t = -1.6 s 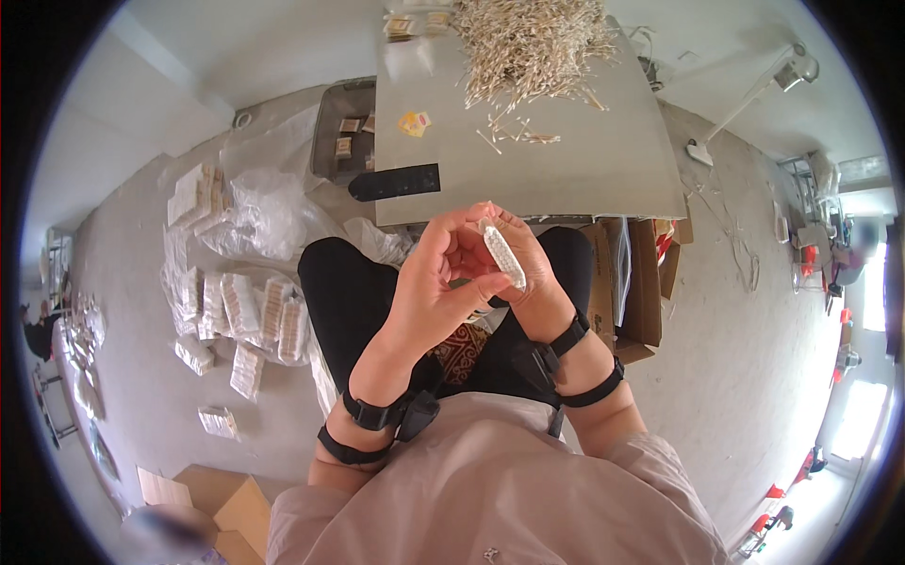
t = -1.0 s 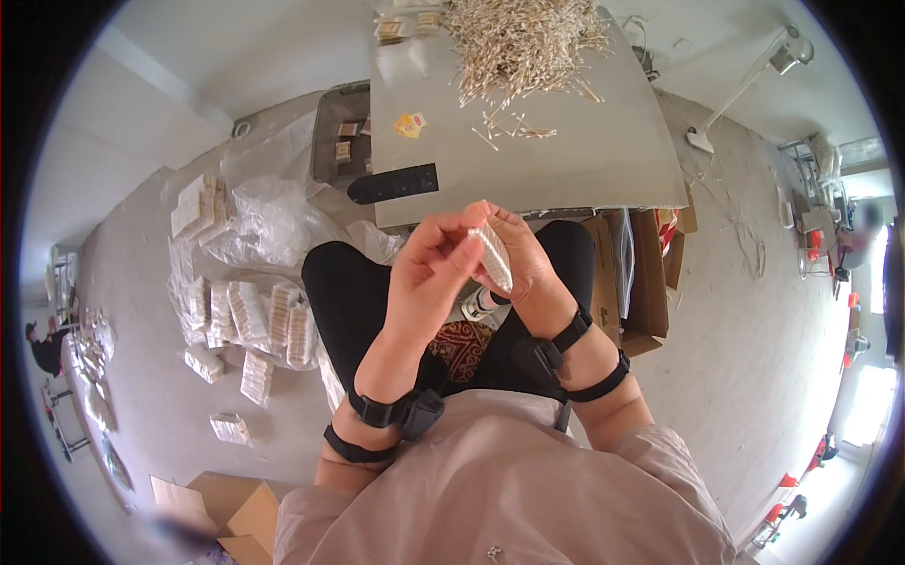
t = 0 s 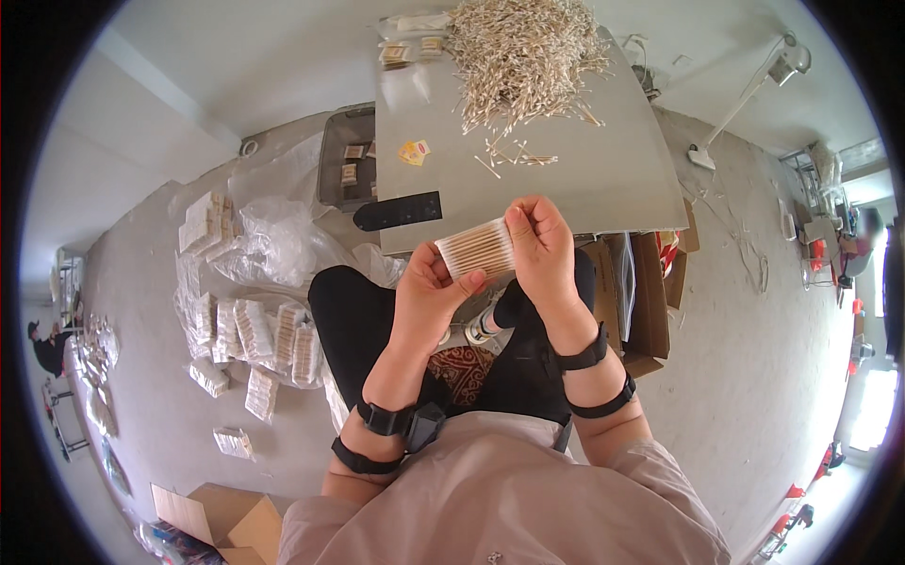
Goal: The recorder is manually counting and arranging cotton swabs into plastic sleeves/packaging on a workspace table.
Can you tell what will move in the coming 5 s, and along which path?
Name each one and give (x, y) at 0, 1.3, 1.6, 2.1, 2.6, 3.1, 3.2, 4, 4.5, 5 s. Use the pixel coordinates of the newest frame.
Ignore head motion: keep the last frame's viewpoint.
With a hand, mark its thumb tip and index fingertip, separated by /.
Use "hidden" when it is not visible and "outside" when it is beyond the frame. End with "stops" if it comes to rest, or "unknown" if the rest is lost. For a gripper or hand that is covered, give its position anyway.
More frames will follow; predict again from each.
clear bag filled with cotton swabs: (477, 250) (456, 255) (458, 250) (457, 254) (454, 259) (418, 212) (421, 201) (421, 50) (430, 60) (428, 51)
left hand: (477, 268)/(462, 243) (451, 257)/(452, 255) (440, 257)/(442, 254) (445, 272)/(441, 263) (447, 274)/(449, 248) (430, 222)/(429, 200) (438, 214)/(433, 186) (423, 61)/(419, 51) (418, 61)/(426, 50) (389, 94)/(387, 91)
right hand: (507, 209)/(507, 214) (470, 253)/(473, 245) (478, 253)/(484, 246) (475, 260)/(480, 253) (481, 270)/(486, 263) (475, 202)/(471, 198) (494, 180)/(491, 173) (487, 203)/(486, 182) (487, 208)/(486, 185) (488, 200)/(487, 179)

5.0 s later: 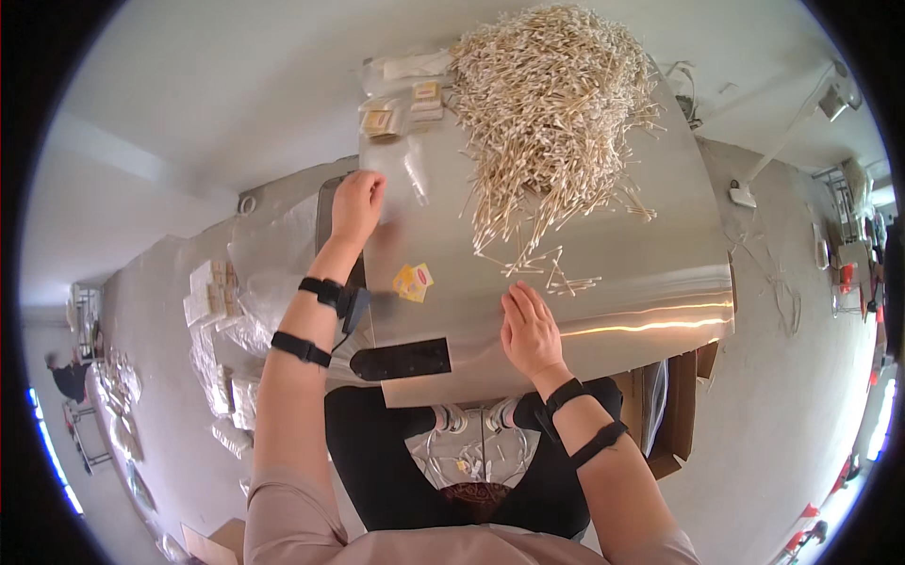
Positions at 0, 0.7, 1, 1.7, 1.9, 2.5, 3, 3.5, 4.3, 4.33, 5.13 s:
empty clear plastic bag: hidden (399, 179) (382, 189) (450, 426) (442, 442) (457, 490) (463, 493) (448, 481) (363, 388) (361, 382) (372, 352)
left hand: (379, 180)/(376, 176) (399, 201)/(389, 200) (378, 213)/(371, 215) (447, 426)/(438, 428) (454, 433)/(447, 433) (467, 471)/(463, 469) (465, 479)/(459, 478) (468, 466)/(452, 446) (387, 388)/(365, 371) (379, 381)/(357, 363) (372, 357)/(371, 333)
right hand: (507, 324)/(506, 298) (504, 319)/(505, 296) (503, 318)/(503, 295) (465, 412)/(463, 397) (466, 441)/(450, 424) (474, 478)/(460, 467) (480, 474)/(473, 473) (467, 462)/(456, 453) (492, 350)/(496, 327) (495, 345)/(500, 321) (495, 342)/(503, 314)

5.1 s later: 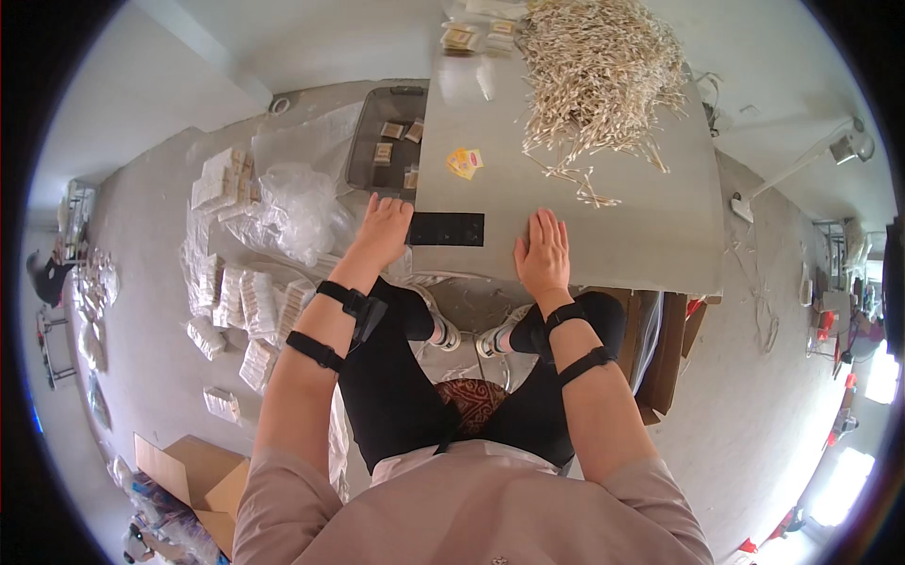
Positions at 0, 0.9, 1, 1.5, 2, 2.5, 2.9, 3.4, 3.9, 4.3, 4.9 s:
small bunch of wooden cotton swabs: (597, 198) (597, 198) (597, 198) (597, 198) (521, 211) (507, 223) (510, 225) (510, 229) (509, 229) (495, 227) (498, 225)
left hand: (396, 238)/(404, 212) (424, 248)/(428, 201) (426, 248)/(431, 203) (477, 218)/(467, 188) (484, 223)/(479, 194) (494, 239)/(500, 209) (493, 238)/(500, 208) (488, 248)/(492, 216) (488, 244)/(487, 207) stops
right hand: (522, 241)/(535, 215) (520, 241)/(533, 216) (521, 239)/(534, 215) (594, 217)/(615, 197) (527, 225)/(531, 207) (514, 243)/(514, 216) (518, 247)/(517, 229) (521, 240)/(523, 237) (521, 235)/(526, 220) (493, 245)/(502, 210) (505, 235)/(504, 212)

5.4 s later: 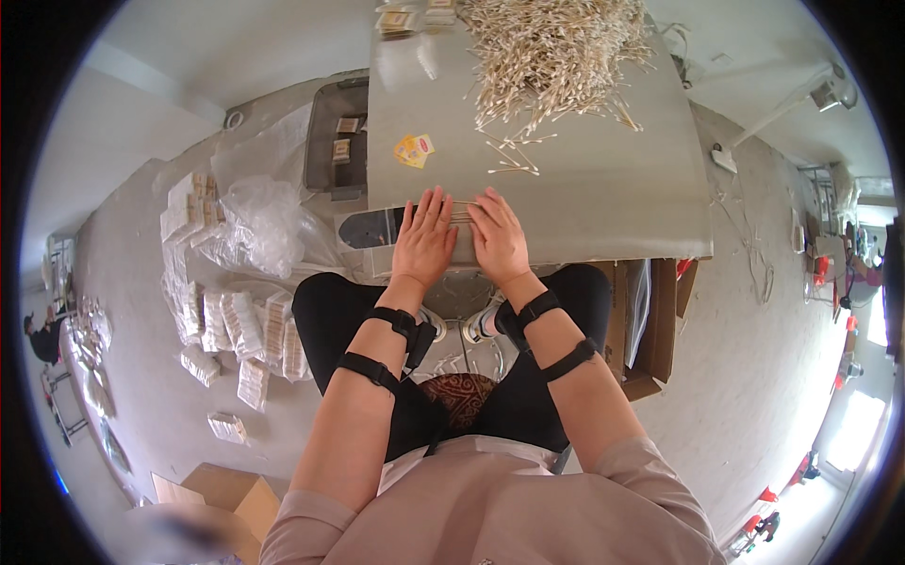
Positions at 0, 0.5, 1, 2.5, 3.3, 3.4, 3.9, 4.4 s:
right hand: (476, 224)/(470, 210) (482, 221)/(481, 212) (465, 234)/(473, 197) (487, 193)/(484, 192) (487, 197)/(487, 195) (487, 199)/(487, 198) (502, 169)/(511, 168) (487, 201)/(485, 199)

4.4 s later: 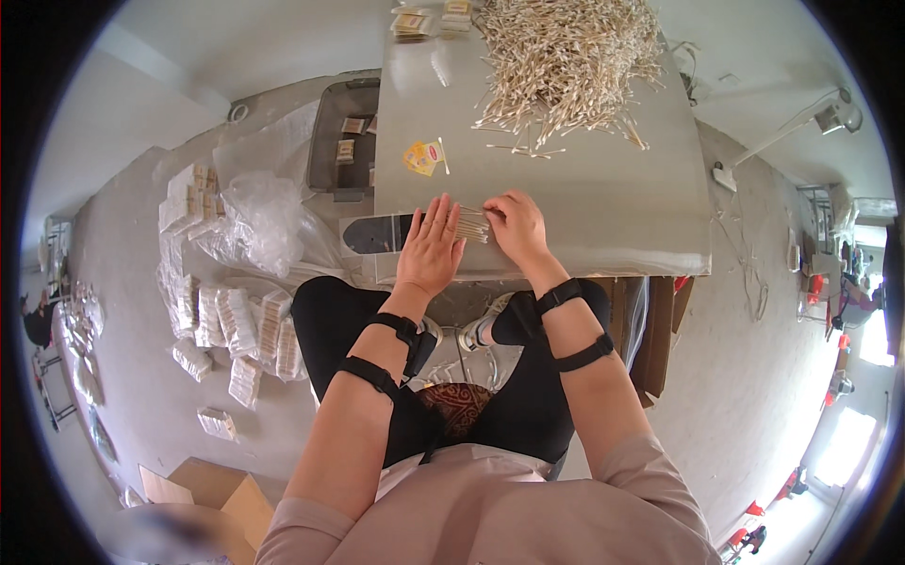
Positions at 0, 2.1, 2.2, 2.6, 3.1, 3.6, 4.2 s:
right hand: (491, 213)/(489, 210) (482, 199)/(480, 196) (483, 197)/(481, 194) (483, 218)/(481, 213) (501, 201)/(502, 200) (515, 173)/(514, 172) (486, 197)/(482, 197)

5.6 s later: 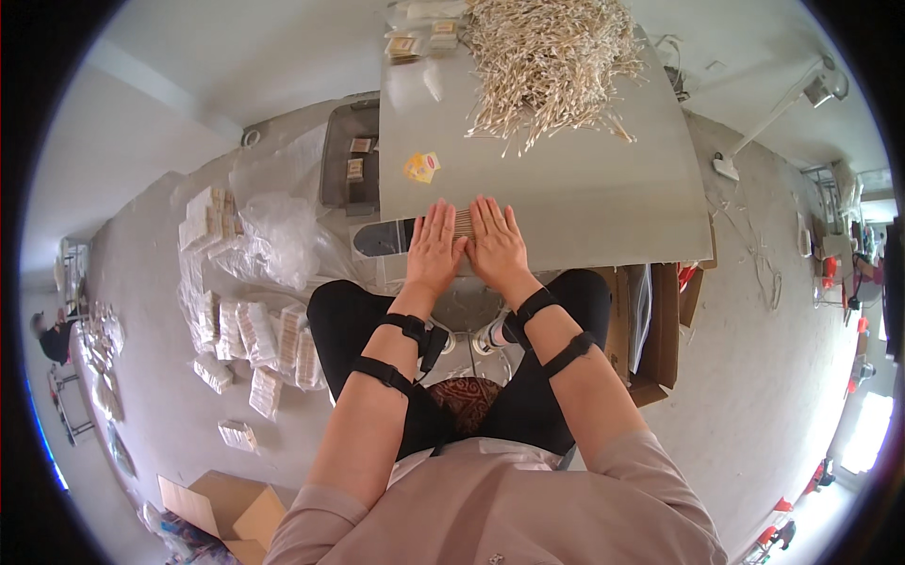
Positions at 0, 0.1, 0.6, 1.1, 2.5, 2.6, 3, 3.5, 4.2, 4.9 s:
right hand: (469, 240)/(475, 204) (470, 238)/(475, 203) (469, 242)/(472, 206) (470, 243)/(472, 207) (495, 237)/(487, 238) (494, 238)/(486, 237) (495, 239)/(484, 234) (496, 238)/(485, 229) (494, 237)/(484, 223) unknown

